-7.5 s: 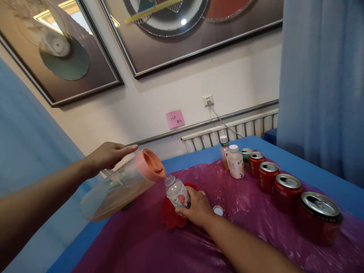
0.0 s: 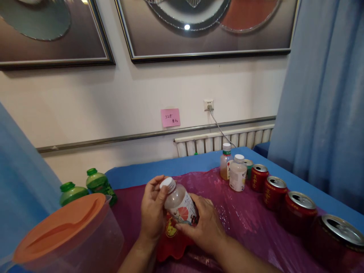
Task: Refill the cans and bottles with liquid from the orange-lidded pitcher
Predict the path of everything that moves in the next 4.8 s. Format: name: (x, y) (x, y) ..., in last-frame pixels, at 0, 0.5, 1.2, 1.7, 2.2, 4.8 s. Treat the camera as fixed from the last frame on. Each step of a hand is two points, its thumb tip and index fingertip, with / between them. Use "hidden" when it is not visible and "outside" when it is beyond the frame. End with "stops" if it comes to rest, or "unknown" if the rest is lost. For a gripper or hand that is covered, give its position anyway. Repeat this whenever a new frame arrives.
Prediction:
clear bottle with pink fruit label: (180, 204) (180, 205) (188, 198) (202, 185) (217, 179) (249, 191)
white bottle cap: (167, 184) (171, 184) (184, 172) (209, 161) (222, 155) (249, 172)
left hand: (166, 184)/(162, 178) (165, 186)/(164, 175) (171, 185)/(166, 175) outside outside unknown
right hand: (180, 225)/(184, 198) (179, 227)/(184, 199) (184, 214)/(191, 192) (196, 196)/(204, 187) (212, 189)/(219, 182) (184, 213)/(182, 203)

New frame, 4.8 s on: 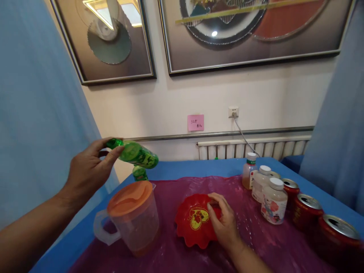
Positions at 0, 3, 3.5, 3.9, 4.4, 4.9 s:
clear pitcher with orange lid: (134, 218) (153, 182) (161, 177) (162, 174) (163, 173) (163, 171)
right hand: (211, 206)/(208, 197) (200, 220)/(201, 200) stops

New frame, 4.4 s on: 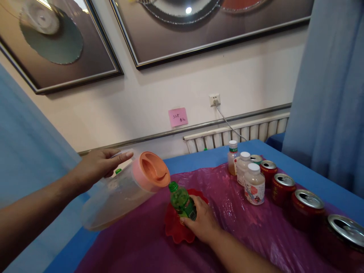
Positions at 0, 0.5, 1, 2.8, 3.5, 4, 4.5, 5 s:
left hand: (134, 153)/(111, 166) (135, 152)/(113, 164) (136, 151)/(115, 163) (137, 150)/(120, 162) (140, 149)/(118, 160) (140, 149)/(122, 161) (140, 149)/(124, 161) (140, 148)/(121, 160)

